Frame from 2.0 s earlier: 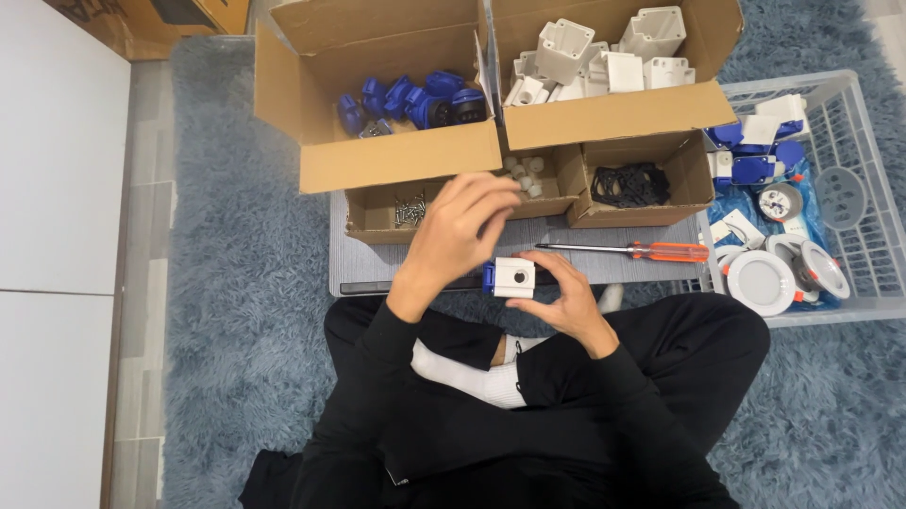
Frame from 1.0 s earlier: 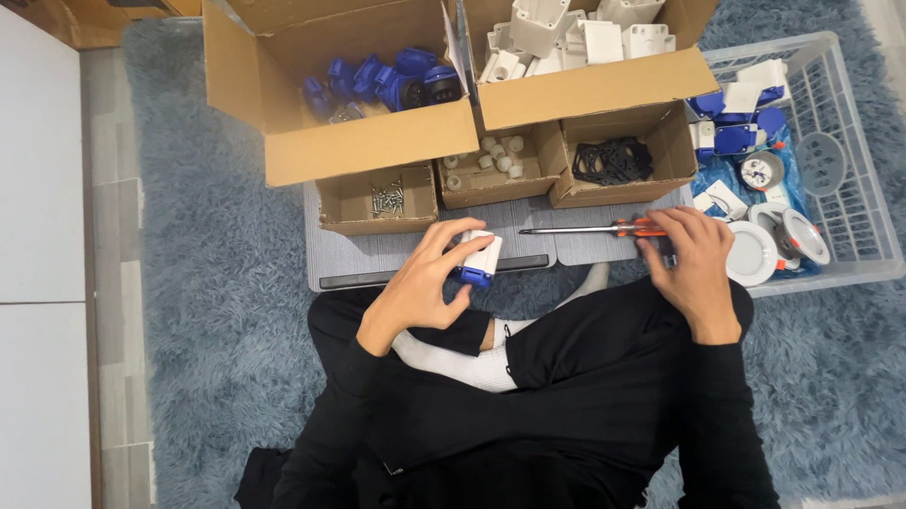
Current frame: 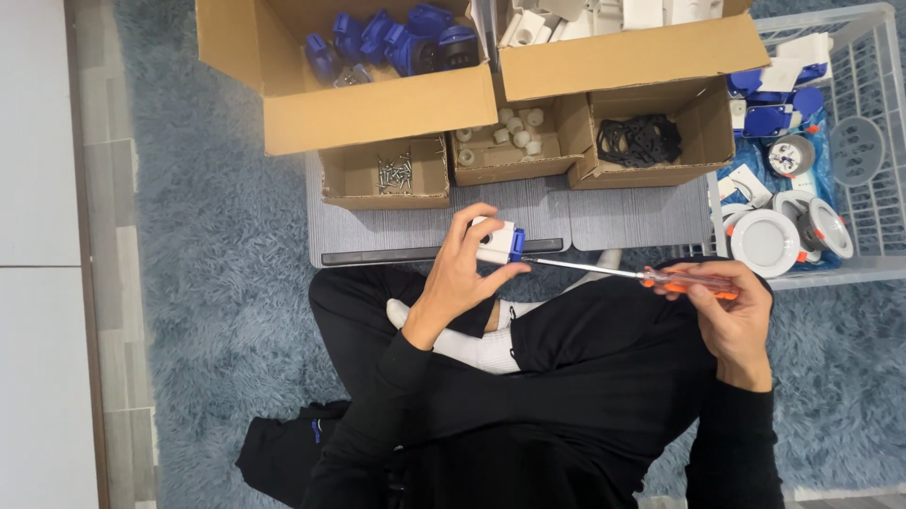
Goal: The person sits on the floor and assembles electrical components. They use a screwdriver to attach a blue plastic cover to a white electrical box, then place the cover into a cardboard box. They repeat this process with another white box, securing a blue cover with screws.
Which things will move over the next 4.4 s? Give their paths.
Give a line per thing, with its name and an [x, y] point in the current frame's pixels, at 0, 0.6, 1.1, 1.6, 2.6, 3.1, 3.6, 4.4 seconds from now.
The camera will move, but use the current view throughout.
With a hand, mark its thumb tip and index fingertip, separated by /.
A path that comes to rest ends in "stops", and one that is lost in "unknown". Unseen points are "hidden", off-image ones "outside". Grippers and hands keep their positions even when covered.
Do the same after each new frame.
left hand: [527, 269]/[501, 226] [526, 267]/[507, 228] [527, 267]/[507, 228] [528, 267]/[508, 227] [529, 266]/[507, 227] [529, 266]/[507, 227] [512, 264]/[507, 227] [509, 265]/[505, 226]
right hand: [690, 285]/[691, 273] [679, 281]/[674, 273] [662, 296]/[672, 279] [666, 286]/[665, 278] [666, 278]/[655, 273] [670, 275]/[657, 275] [671, 275]/[659, 274] [665, 295]/[669, 279]

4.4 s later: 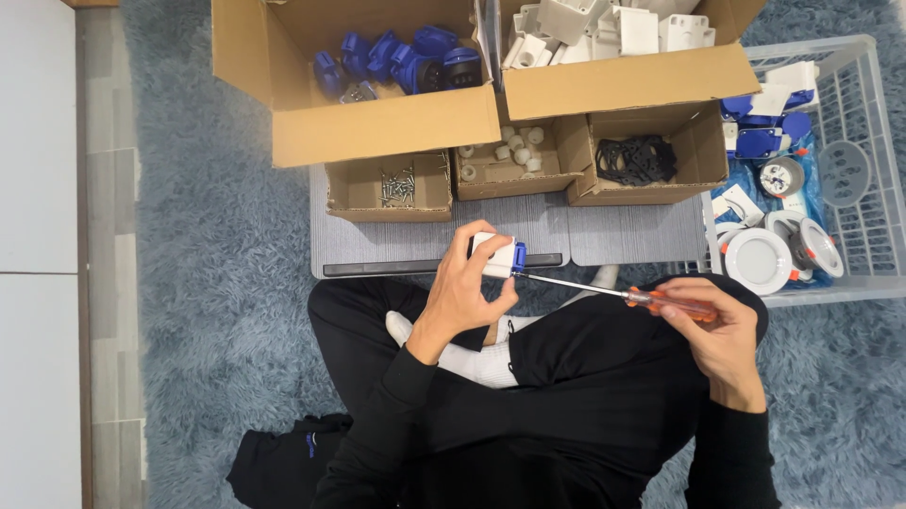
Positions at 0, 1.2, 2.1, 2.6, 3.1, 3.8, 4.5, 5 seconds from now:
white electrical box with blue cover: [498, 256] [497, 257] [498, 257] [499, 257] [498, 253] [497, 216] stops
orange-handled screwdriver: [621, 294] [620, 298] [619, 298] [622, 298] [630, 293] [644, 285] [648, 271] [637, 262]
small metal screw: hidden hidden hidden hidden hidden [519, 249] [466, 224] hidden
left hand: [510, 278]/[507, 240] [509, 278]/[506, 240] [511, 277]/[506, 241] [512, 277]/[506, 241] [519, 271]/[507, 235] [510, 252]/[514, 247] [463, 219]/[449, 222] [528, 247]/[520, 223]
right hand: [662, 309]/[666, 294] [657, 321]/[666, 303] [661, 309]/[660, 301] [668, 307]/[663, 297] [671, 317]/[679, 307] [687, 309]/[695, 301] [699, 302]/[701, 286] [699, 275]/[699, 267]

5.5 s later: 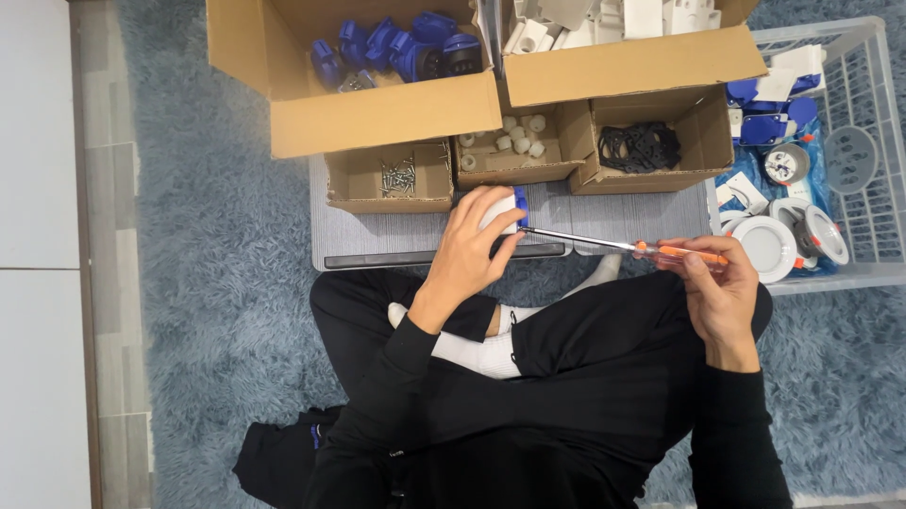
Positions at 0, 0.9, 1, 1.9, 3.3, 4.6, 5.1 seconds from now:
right hand: [690, 255]/[689, 248] [665, 268]/[676, 253] [664, 267]/[670, 247] [671, 248]/[666, 246] [664, 251]/[667, 240] [675, 245]/[674, 237] [676, 239]/[671, 232]

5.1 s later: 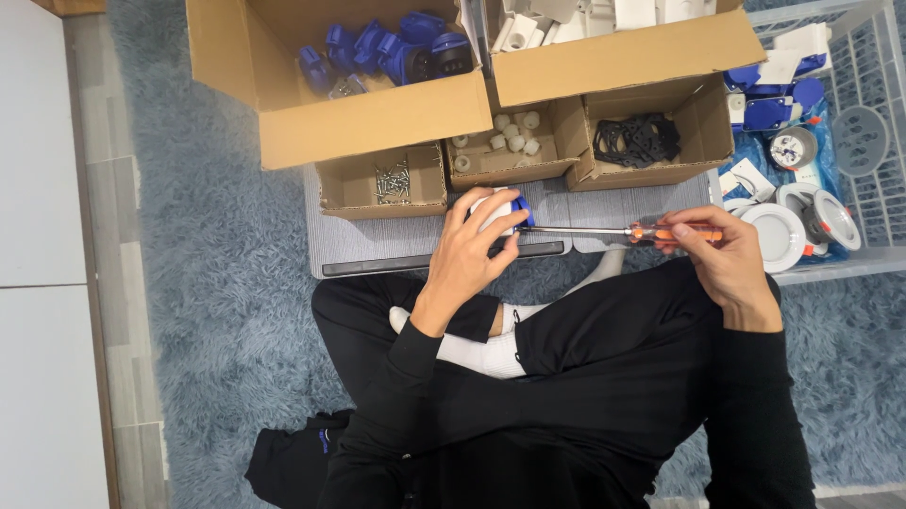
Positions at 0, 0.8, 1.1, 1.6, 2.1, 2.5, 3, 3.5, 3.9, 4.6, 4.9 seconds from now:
right hand: [675, 228]/[670, 221] [673, 215]/[662, 223] [675, 217]/[664, 223] [665, 213]/[657, 228] [660, 239]/[665, 211] [661, 226]/[661, 216] [661, 217]/[655, 215] [669, 208]/[648, 215] [661, 227]/[657, 211] [665, 212]/[651, 219] [660, 232]/[666, 213]

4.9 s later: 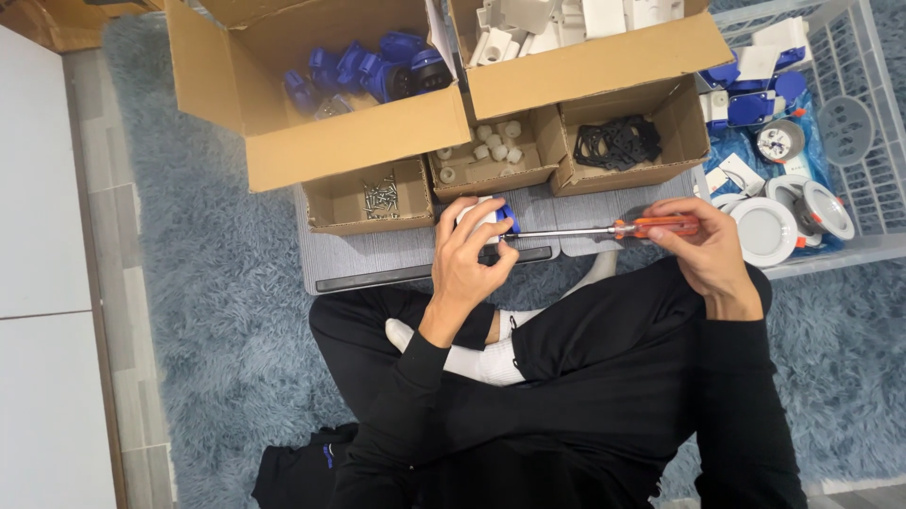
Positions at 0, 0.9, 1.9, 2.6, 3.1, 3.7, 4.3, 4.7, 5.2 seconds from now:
white electrical box with blue cover: [484, 221] [483, 220] [470, 225] [470, 225] [470, 225] [470, 225] [474, 204] [483, 209] [482, 204]
orange-handled screwdriver: [607, 230] [607, 230] [651, 204] [666, 190] [660, 187] [665, 179] [639, 198] [624, 210] [623, 218]
left hand: [496, 237]/[508, 227] [497, 234]/[506, 226] [398, 200]/[389, 206] unknown
right hand: [651, 232]/[655, 212] [651, 228]/[649, 219] [699, 212]/[698, 205] [714, 201]/[713, 194] [710, 196]/[710, 191] [705, 205]/[712, 191] [691, 209]/[693, 197] [682, 215]/[681, 204] [683, 226]/[683, 217]

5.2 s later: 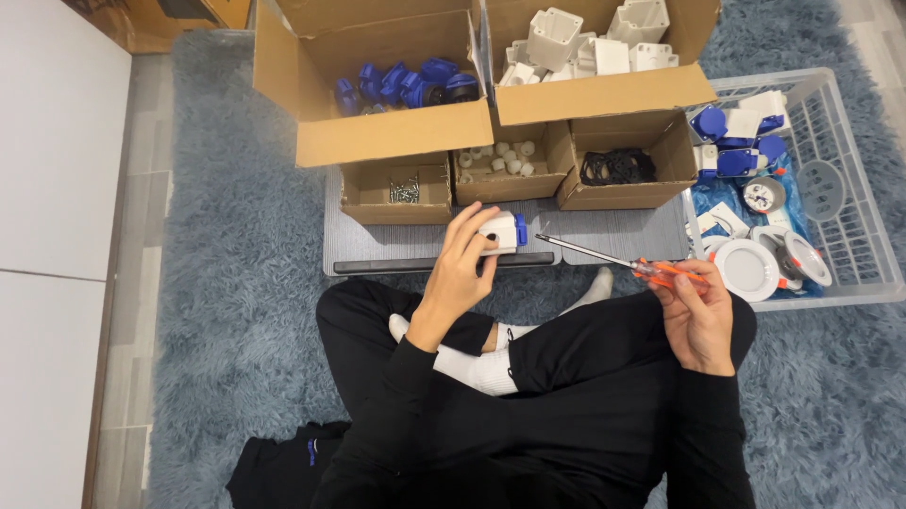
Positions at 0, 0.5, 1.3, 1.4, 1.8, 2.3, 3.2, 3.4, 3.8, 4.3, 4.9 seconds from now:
left hand: [495, 249]/[494, 247] [502, 256]/[491, 254] [525, 254]/[521, 224] stops
right hand: [682, 274]/[682, 266] [674, 275]/[680, 266] [670, 260]/[675, 251] [673, 258]/[674, 249] [660, 257]/[657, 258] [669, 248]/[656, 246] [660, 258]/[655, 252] [656, 269]/[664, 249] [661, 260]/[656, 253] stops

